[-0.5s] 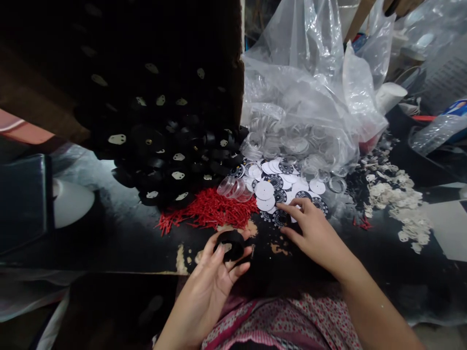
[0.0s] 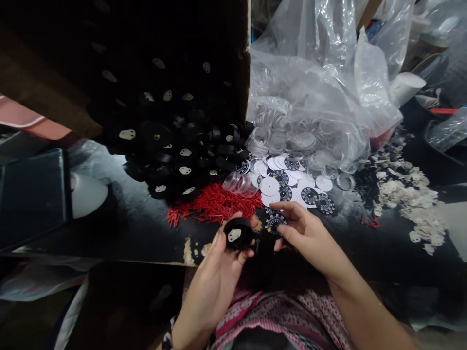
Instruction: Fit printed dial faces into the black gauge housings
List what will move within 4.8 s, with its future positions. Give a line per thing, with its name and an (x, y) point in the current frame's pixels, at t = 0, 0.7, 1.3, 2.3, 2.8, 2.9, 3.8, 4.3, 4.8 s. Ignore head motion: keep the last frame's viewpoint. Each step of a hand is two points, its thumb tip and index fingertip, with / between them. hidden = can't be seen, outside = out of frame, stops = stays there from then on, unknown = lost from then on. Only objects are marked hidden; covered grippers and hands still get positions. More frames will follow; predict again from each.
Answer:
black gauge housing: (238, 233) (252, 240) (215, 243) (229, 236) (235, 227) (241, 227) (247, 235) (247, 232) (256, 225)
printed dial face: (274, 221) (255, 239) (214, 242) (228, 236) (235, 225) (242, 226) (249, 233) (250, 229) (258, 225)
red gauge needle: hidden hidden hidden (248, 229) (243, 235) (247, 233) (251, 239) (255, 232) (258, 226)
left hand: (228, 229)/(242, 217) (257, 249)/(255, 228) (217, 245)/(217, 234) (223, 238)/(225, 224) (231, 230)/(228, 212) (242, 232)/(239, 215) (245, 241)/(247, 222) (246, 237)/(250, 223) (248, 227)/(251, 214)
right hand: (278, 227)/(272, 210) (263, 237)/(267, 231) (252, 218)/(251, 218) (252, 225)/(255, 226) (251, 235)/(249, 240) (253, 235)/(251, 241) (256, 241)/(260, 251) (258, 233)/(256, 240) (319, 175)/(317, 168)

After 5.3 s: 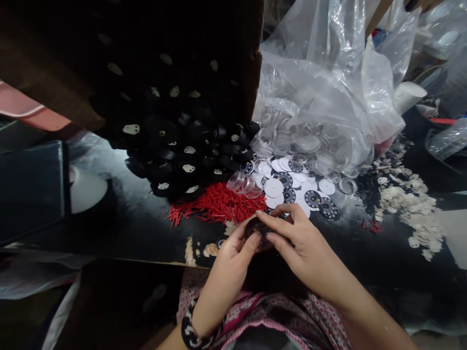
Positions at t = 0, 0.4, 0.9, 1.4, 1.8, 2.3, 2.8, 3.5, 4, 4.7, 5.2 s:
black gauge housing: (258, 232) (265, 238) (259, 232) (263, 237) (264, 245) hidden hidden hidden hidden hidden hidden
clear plastic gauge cover: (260, 231) (266, 237) (260, 230) (264, 236) (265, 244) hidden hidden hidden hidden hidden hidden
black gauge housing: hidden hidden hidden hidden hidden hidden (151, 191) (247, 245) (245, 229) (257, 239) (259, 240)
printed dial face: hidden hidden hidden hidden hidden hidden (298, 212) (301, 207) (263, 229) (261, 240) (261, 242)
left hand: (260, 229)/(263, 213) (274, 243)/(273, 216) (262, 232)/(266, 215) (270, 240)/(271, 220) (275, 248)/(277, 228) (182, 312)/(156, 276) (169, 185)/(150, 174) (237, 244)/(241, 227) (233, 225)/(243, 211) (252, 240)/(256, 224) (255, 239)/(260, 224)
right hand: (271, 230)/(255, 213) (273, 209)/(271, 229) (270, 225)/(258, 211) (273, 224)/(263, 223) (271, 219)/(275, 241) (199, 307)/(190, 306) (220, 287)/(201, 289) (298, 214)/(299, 198) (264, 240)/(257, 220) (267, 230)/(272, 234) (267, 231)/(273, 235)

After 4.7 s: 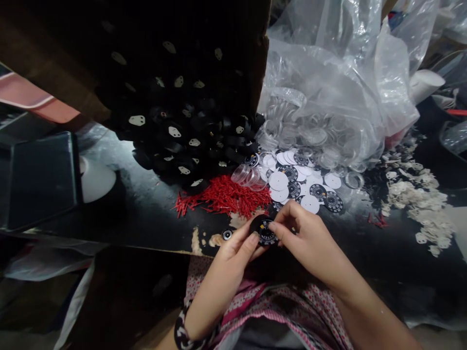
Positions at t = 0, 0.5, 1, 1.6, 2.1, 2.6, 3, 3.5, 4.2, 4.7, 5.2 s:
black gauge housing: (263, 230) (265, 232) (267, 252) (226, 234) (235, 226) (255, 224) (256, 236) (256, 225) (233, 218) (243, 228) (252, 235)
printed dial face: (267, 231) (267, 233) (269, 256) (226, 234) (235, 226) (257, 225) (258, 226) (258, 226) (230, 218) (239, 230) hidden
red gauge needle: hidden hidden hidden hidden (259, 227) (261, 232) hidden hidden (234, 219) hidden hidden
clear plastic gauge cover: hidden hidden hidden hidden hidden hidden hidden hidden (243, 171) (245, 228) (253, 234)
left hand: (258, 231)/(261, 216) (261, 231)/(265, 216) (266, 257)/(271, 234) (228, 234)/(230, 222) (236, 227)/(235, 209) (259, 231)/(257, 218) (257, 243)/(257, 226) (256, 233)/(258, 214) (223, 221)/(227, 207) (242, 222)/(248, 206) (261, 236)/(263, 217)
right hand: (273, 223)/(278, 226) (272, 223)/(279, 227) (279, 246)/(274, 237) (257, 222)/(260, 224) (264, 230)/(264, 234) (268, 231)/(267, 239) (267, 239)/(270, 253) (265, 229)/(261, 233) (247, 175)/(245, 173) (256, 221)/(240, 209) (256, 208)/(261, 228)

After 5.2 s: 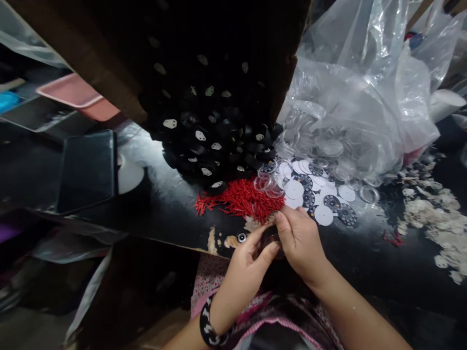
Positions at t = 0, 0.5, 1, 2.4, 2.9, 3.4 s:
black gauge housing: hidden hidden (206, 166) (280, 230) (282, 235) (250, 244)
printed dial face: hidden hidden hidden (287, 232) (285, 239) (253, 245)
left hand: (278, 242)/(279, 223) (180, 240)/(177, 217) (213, 178)/(208, 170) (274, 227)/(276, 214) (284, 243)/(281, 224) (250, 246)/(249, 236)
right hand: (277, 215)/(279, 234) (255, 244)/(252, 254) (269, 246)/(262, 240) (298, 227)/(294, 223) (294, 233)/(296, 227) (280, 226)/(279, 226)

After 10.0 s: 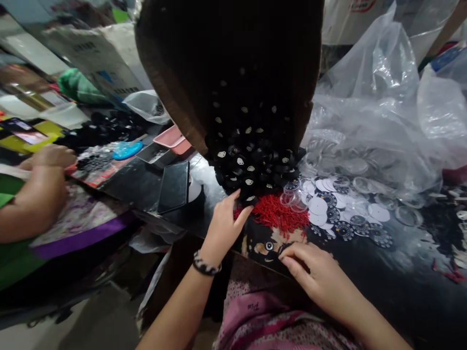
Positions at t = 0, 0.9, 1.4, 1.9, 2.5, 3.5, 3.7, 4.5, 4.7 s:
black gauge housing: hidden (278, 240) (293, 233) (297, 241) (279, 248) (282, 238) (278, 238) (293, 245) (293, 246)
printed dial face: hidden (328, 212) (314, 235) (300, 245) (281, 249) (282, 238) (279, 238) hidden hidden
red gauge needle: hidden hidden hidden hidden hidden (297, 243) (300, 241) (299, 252) hidden
left hand: (248, 210)/(242, 194) (270, 229)/(284, 224) (283, 231)/(288, 218) (301, 249)/(299, 232) (280, 249)/(279, 239) (282, 239)/(285, 232) (279, 238)/(278, 224) (297, 254)/(297, 238) (295, 251)/(297, 237)
right hand: (283, 257)/(277, 264) (333, 217)/(322, 214) (317, 231)/(310, 222) (306, 239)/(313, 239) (306, 232)/(307, 233) (304, 244)/(304, 246) (305, 244)/(306, 251) (306, 252)/(307, 264) (304, 253)/(312, 269)

